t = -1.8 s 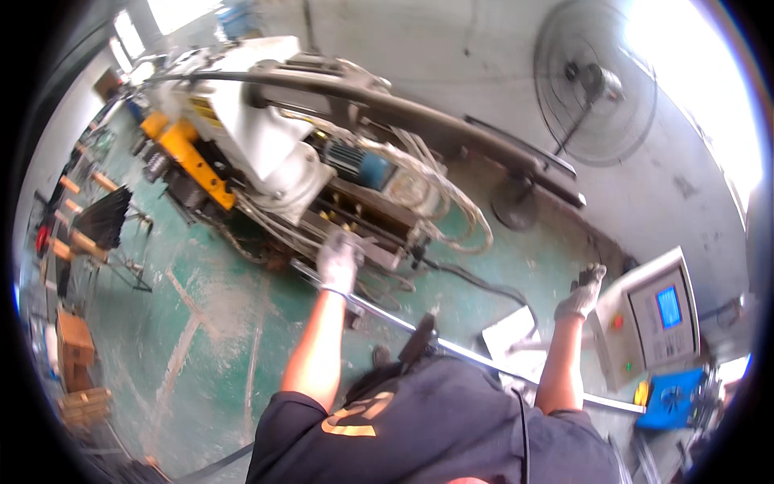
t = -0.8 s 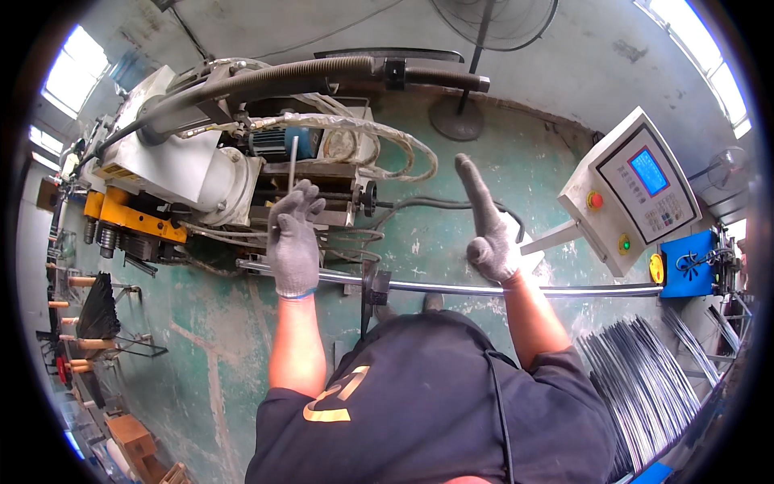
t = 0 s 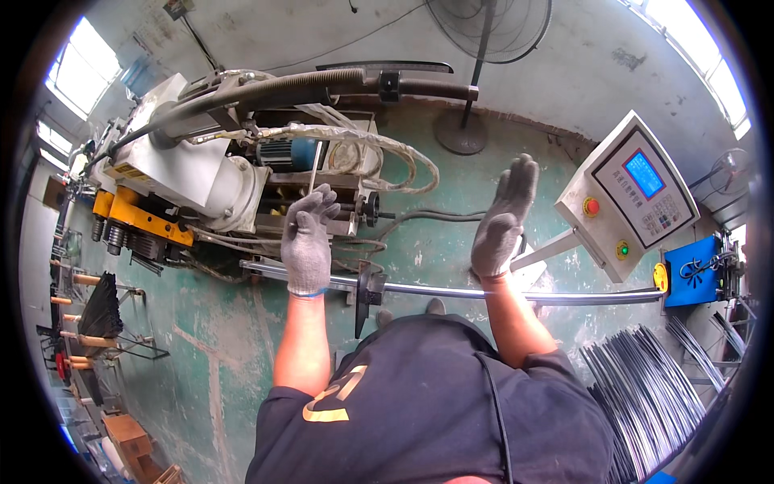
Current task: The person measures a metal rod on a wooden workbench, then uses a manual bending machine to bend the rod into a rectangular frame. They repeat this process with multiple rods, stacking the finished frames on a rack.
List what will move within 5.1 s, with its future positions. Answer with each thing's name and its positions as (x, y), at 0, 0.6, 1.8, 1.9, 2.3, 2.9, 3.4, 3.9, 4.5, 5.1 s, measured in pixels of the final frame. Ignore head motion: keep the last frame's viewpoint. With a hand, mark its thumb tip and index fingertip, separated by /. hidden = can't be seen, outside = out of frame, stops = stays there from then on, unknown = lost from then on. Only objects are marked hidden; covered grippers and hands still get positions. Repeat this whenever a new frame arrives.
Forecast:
left hand: (298, 213)/(317, 197) (307, 212)/(325, 202) (318, 253)/(317, 254) stops
right hand: (510, 224)/(535, 165) (523, 224)/(544, 174) (412, 99)/(402, 48) (407, 98)/(399, 50) (406, 95)/(402, 52) (415, 95)/(403, 49) (407, 92)/(392, 39) (410, 94)/(397, 47) (404, 91)/(392, 46) (408, 97)/(393, 47)

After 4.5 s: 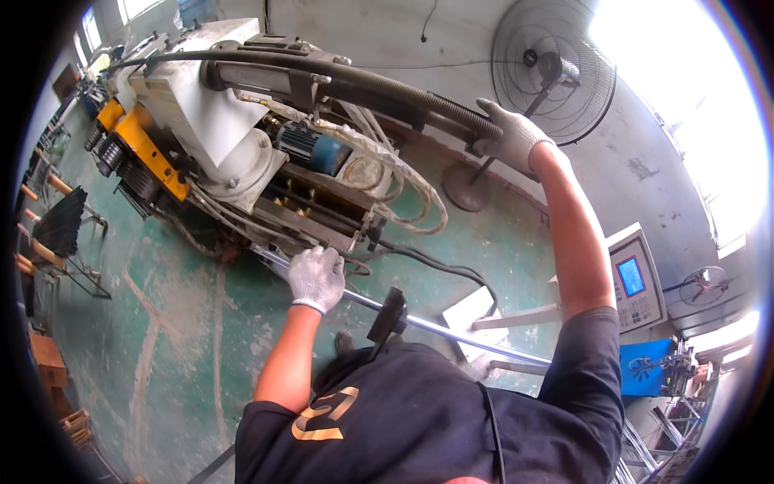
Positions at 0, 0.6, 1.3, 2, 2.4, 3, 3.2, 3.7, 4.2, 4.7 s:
silver hex key: hidden hidden hidden (391, 240) (444, 216) (459, 199) (462, 198) (461, 199) (454, 200) (392, 230)
left hand: (336, 262)/(332, 266) (335, 263)/(331, 266) (335, 263)/(332, 267) (378, 232)/(379, 248) (430, 192)/(442, 205) (444, 175)/(454, 182) (451, 173)/(462, 181) (456, 173)/(465, 180) (455, 171)/(462, 182) (375, 197)/(386, 205)
right hand: (482, 148)/(485, 102) (481, 154)/(484, 104) (481, 150)/(481, 111) (479, 155)/(480, 127) (449, 230)/(452, 233) (468, 214)/(468, 209) (468, 216)/(470, 208) (458, 218)/(466, 204) (448, 220)/(457, 208) (411, 263)/(407, 246)

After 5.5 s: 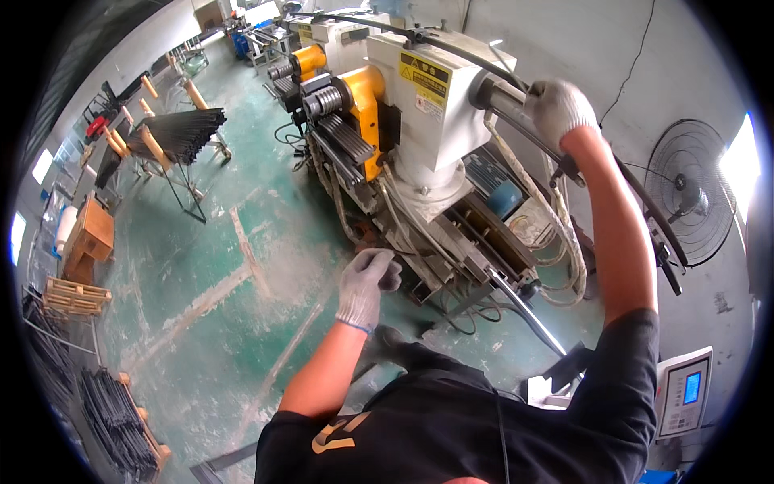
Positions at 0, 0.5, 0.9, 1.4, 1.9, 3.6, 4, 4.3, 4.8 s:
pair of long black metal rods: hidden hidden hidden hidden hidden (198, 135) (196, 143) (203, 131) (225, 116)
left hand: (385, 253)/(391, 256) (303, 227)/(308, 230) (261, 242)/(267, 245) (212, 215)/(216, 219) (189, 199)/(193, 202) (197, 138)/(199, 140) (190, 151)/(187, 153) (193, 130)/(195, 130) (195, 90)/(198, 90)
right hand: (534, 100)/(536, 101) (529, 75)/(532, 76) (540, 24)/(549, 36) (268, 130)/(269, 130) (214, 148)/(220, 147) (249, 141)/(252, 141) (237, 156)/(239, 157) (241, 144)/(242, 141) (285, 160)/(289, 150)

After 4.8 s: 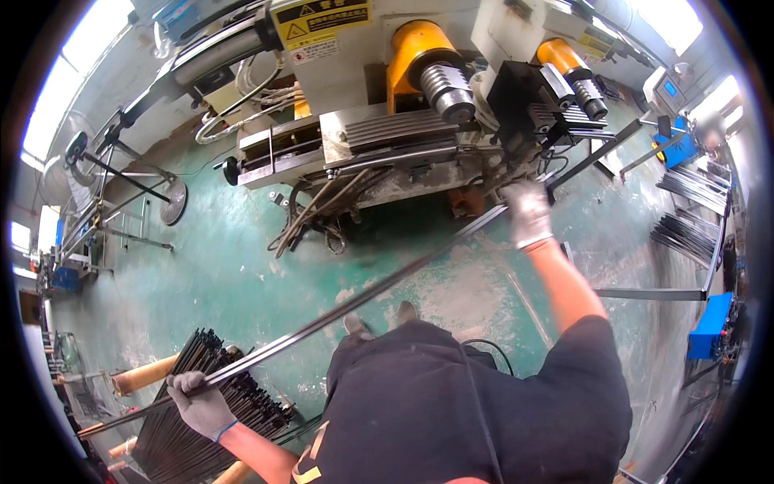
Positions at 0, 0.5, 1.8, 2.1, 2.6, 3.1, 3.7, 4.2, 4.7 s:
pair of long black metal rods: (345, 309) (380, 205) (462, 122) (462, 126) (444, 127) (435, 124) (421, 127) (405, 141) (440, 150)
left hand: (169, 385)/(174, 377) (184, 242)/(194, 233) (253, 175)/(262, 172) (242, 177)/(250, 176) (292, 166)/(306, 164) (260, 176)/(273, 173) (301, 162)/(309, 168) (256, 194)/(267, 194) (261, 262)/(271, 260)
right hand: (510, 208)/(502, 195) (531, 187)/(529, 179) (513, 114)/(500, 121) (512, 118)/(504, 128) (496, 118)/(486, 134) (536, 119)/(529, 134) (508, 122)/(494, 125) (516, 118)/(509, 127) (528, 124)/(514, 128)

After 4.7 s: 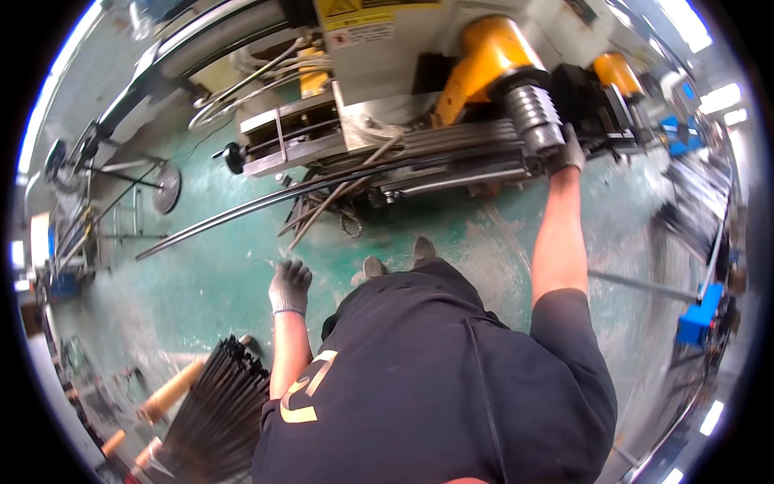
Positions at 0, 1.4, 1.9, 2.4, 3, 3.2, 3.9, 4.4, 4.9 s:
pair of long black metal rods: (484, 151) (550, 126) (550, 126) (550, 126) (550, 126) (550, 126) (574, 127) (565, 127) (563, 127)
left hand: (280, 267)/(290, 262) (398, 233)/(396, 233) (367, 251)/(365, 250) (348, 235)/(353, 234) (206, 129)/(217, 108) outside unknown
right hand: (564, 122)/(548, 123) (529, 245)/(531, 254) (535, 249)/(537, 256) (540, 236)/(541, 239) (666, 155)/(660, 155) (699, 123)/(698, 122) unknown

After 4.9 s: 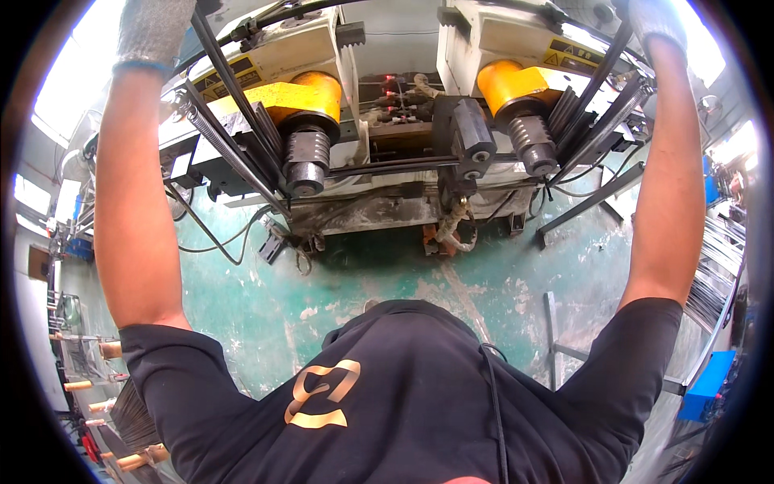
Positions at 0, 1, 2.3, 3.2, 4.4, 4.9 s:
pair of long black metal rods: (411, 165) (405, 176) (400, 253) (383, 362) stops
left hand: outside (186, 1)/(201, 13) (153, 111)/(158, 108) (288, 380)/(287, 376) (297, 394)/(290, 387) (303, 395)/(296, 389)

